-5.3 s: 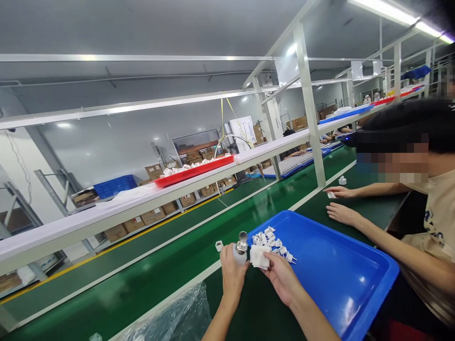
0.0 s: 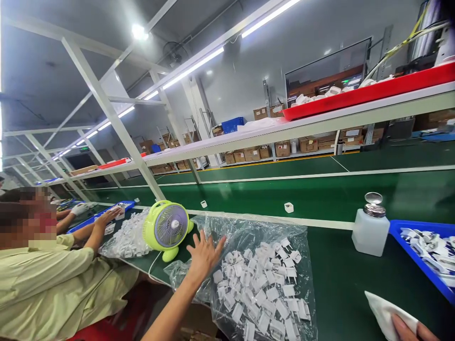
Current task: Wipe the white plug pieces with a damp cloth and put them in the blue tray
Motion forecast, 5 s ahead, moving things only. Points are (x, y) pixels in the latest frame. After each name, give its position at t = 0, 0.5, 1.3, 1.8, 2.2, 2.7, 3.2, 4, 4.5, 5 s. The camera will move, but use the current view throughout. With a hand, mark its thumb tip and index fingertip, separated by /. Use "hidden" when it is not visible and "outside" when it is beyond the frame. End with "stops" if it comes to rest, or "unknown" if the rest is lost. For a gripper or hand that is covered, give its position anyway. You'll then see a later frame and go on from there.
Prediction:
white wiping cloth: hidden hidden (293, 328) (302, 324) (296, 321) (298, 318) (299, 317) (327, 319) hidden hidden
clear plastic bag: (249, 275) (251, 266) (255, 249) (264, 233) (266, 218) (256, 207) (252, 200) (265, 165) (291, 283) outside
pile of white plug pieces: (262, 289) (262, 289) (265, 268) (282, 269) (290, 264) (295, 264) (298, 270) (291, 262) stops

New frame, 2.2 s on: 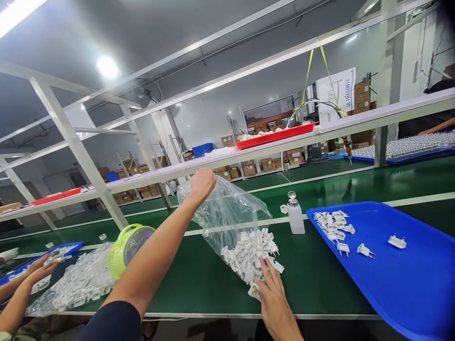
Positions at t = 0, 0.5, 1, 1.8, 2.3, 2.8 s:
white wiping cloth: (255, 291) (257, 290) (258, 291) (271, 279) hidden hidden
clear plastic bag: (227, 218) (219, 209) (216, 205) (215, 178) (238, 244) outside
left hand: (215, 179)/(210, 175) (212, 166)/(206, 164) (212, 157)/(207, 157) (184, 133)/(180, 147) (145, 277)/(144, 275) outside
right hand: (263, 290)/(253, 292) (262, 284)/(258, 290) (263, 285)/(256, 289) (275, 271)/(266, 265) unknown

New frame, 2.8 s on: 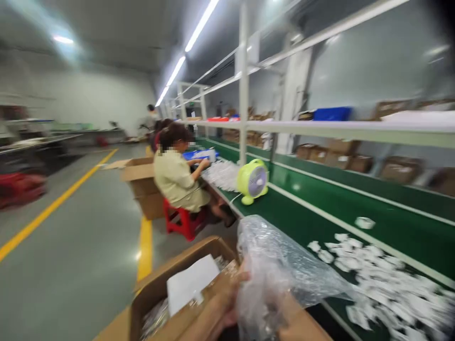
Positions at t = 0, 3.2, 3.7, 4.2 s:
white two-pin plug piece: hidden (435, 325) (421, 333) outside
left hand: (251, 263)/(257, 260) outside (409, 338)/(407, 333) outside

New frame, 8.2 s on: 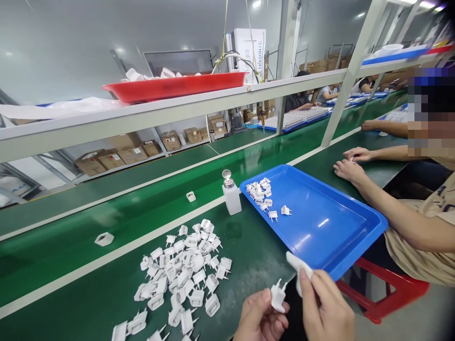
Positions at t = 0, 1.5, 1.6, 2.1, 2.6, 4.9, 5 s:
white wiping cloth: (299, 269) (291, 290) (288, 284) (258, 272) (256, 266) outside outside
white two-pin plug piece: (278, 296) (304, 205) (304, 205) (304, 205) (304, 205) hidden hidden
white two-pin plug piece: (226, 263) (240, 270) (250, 270) (252, 271) (254, 273) hidden hidden
left hand: (272, 285)/(275, 299) (235, 273)/(241, 283) (246, 269)/(250, 282) (248, 275)/(254, 268) (244, 277)/(257, 274) unknown
right hand: (296, 281)/(293, 288) (295, 280)/(289, 279) (292, 278)/(287, 282) (268, 280)/(253, 264) (259, 271)/(248, 270) outside outside

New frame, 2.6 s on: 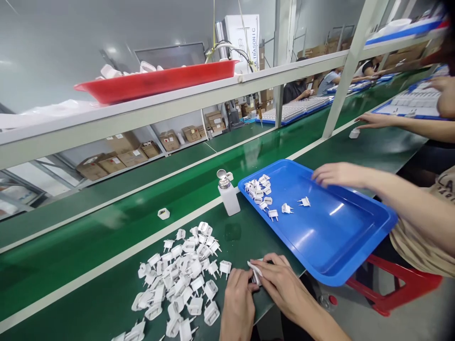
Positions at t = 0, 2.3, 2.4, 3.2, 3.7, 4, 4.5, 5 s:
white wiping cloth: (256, 271) outside outside outside outside (317, 336) outside outside
white two-pin plug piece: (255, 278) hidden hidden outside outside outside outside outside
right hand: (260, 277)/(248, 275) outside outside outside outside outside/(303, 340) outside outside

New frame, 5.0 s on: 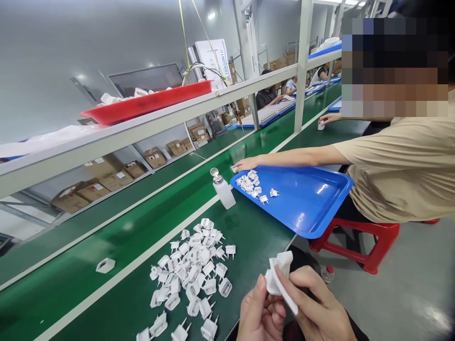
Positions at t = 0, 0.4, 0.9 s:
right hand: (292, 301)/(279, 271) (289, 288)/(270, 271) (288, 289)/(273, 273)

